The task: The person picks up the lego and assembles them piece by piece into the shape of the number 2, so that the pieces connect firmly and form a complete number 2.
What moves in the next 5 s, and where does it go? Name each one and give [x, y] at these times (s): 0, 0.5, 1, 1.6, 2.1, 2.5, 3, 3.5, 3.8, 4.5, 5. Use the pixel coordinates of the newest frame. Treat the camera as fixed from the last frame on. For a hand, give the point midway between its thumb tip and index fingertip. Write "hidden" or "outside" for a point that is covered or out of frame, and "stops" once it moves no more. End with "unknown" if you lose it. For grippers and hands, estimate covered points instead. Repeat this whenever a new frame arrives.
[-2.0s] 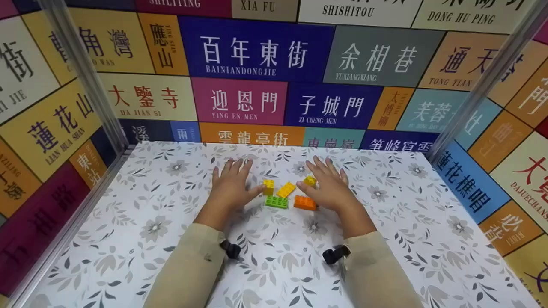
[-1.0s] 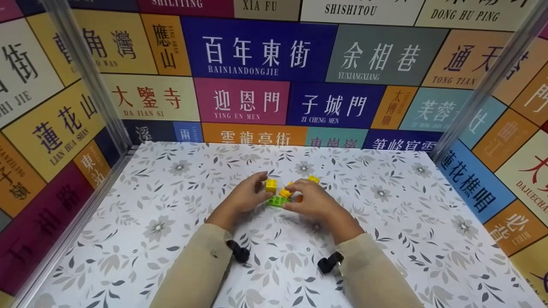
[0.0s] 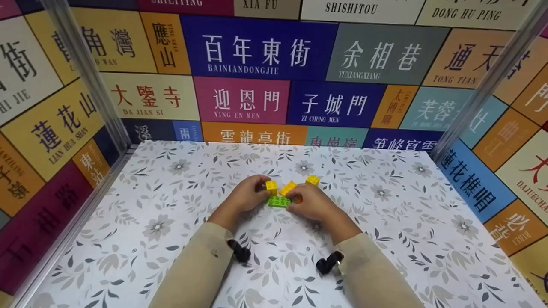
green rectangular lego brick: [279, 202] [276, 204] [275, 210] [274, 220] [277, 222] stops
yellow square lego brick: [271, 187] [269, 187] [265, 191] [267, 200] [270, 210] [270, 214] stops
left hand: [276, 182] [274, 182] [269, 185] [272, 194] [274, 204] [275, 208] stops
right hand: [290, 199] [288, 200] [287, 205] [288, 216] [289, 218] [289, 218] [289, 218] [289, 218] [289, 218] [297, 202] [316, 189]

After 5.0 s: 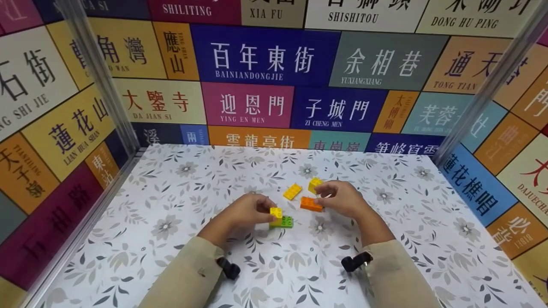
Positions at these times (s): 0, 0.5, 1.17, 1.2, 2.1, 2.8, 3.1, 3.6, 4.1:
orange rectangular lego brick: [311, 204] [311, 204] [311, 203] [310, 203] [293, 201] [283, 208] stops
right hand: [319, 192] [321, 197] [320, 198] [320, 198] [303, 198] [294, 204] stops

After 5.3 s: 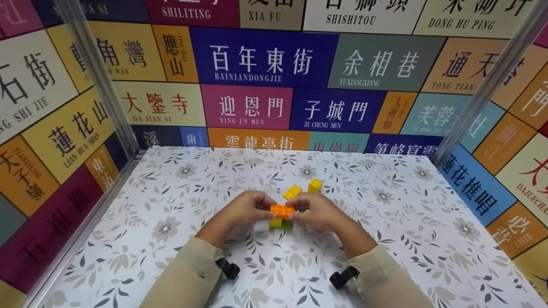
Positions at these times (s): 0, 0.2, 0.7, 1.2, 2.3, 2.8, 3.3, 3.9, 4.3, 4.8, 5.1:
yellow square lego brick: [315, 186] [315, 186] [315, 186] [315, 186] [314, 186] [312, 183] [298, 184] [296, 193] [292, 200] stops
right hand: [293, 208] [293, 208] [299, 203] [315, 184] [322, 179] [318, 176] [303, 177] [301, 186] [298, 192] stops

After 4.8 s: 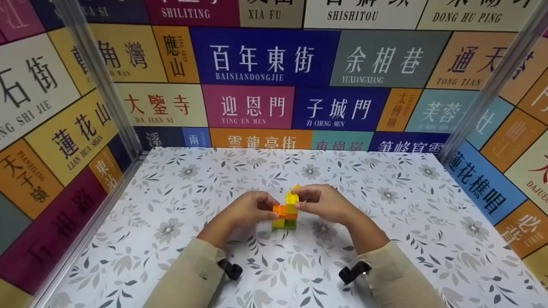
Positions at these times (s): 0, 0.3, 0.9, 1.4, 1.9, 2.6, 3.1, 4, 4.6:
right hand: [298, 195] [298, 195] [298, 197] [298, 198] [302, 190] [306, 183] [301, 185] [305, 177] [303, 182]

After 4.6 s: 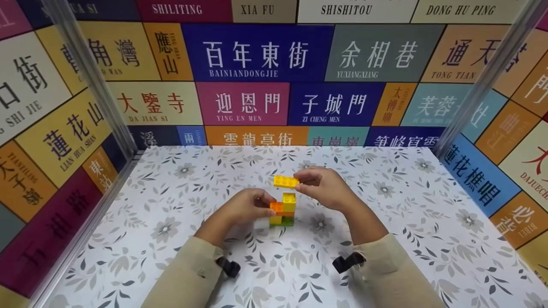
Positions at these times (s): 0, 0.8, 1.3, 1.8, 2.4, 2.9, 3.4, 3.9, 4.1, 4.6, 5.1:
yellow square lego brick: [289, 202] [289, 206] [289, 206] [289, 206] [289, 207] [289, 207] [289, 207] [289, 206] [289, 206] [289, 197] [289, 188]
flat yellow lego plate: [286, 181] [281, 194] [283, 194] [283, 195] [282, 196] [282, 195] [283, 195] [284, 195] [283, 196] [283, 187] [283, 179]
left hand: [280, 205] [279, 206] [279, 206] [279, 206] [279, 206] [279, 206] [279, 206] [280, 206] [279, 206] [281, 198] [279, 191]
right hand: [299, 178] [294, 190] [295, 191] [293, 191] [293, 192] [293, 192] [293, 193] [296, 194] [296, 202] [296, 194] [299, 187]

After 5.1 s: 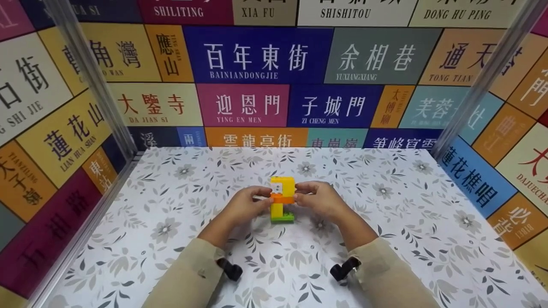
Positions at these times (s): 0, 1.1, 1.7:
left hand: [279, 192] [277, 193] [266, 170]
right hand: [299, 188] [299, 189] [312, 170]

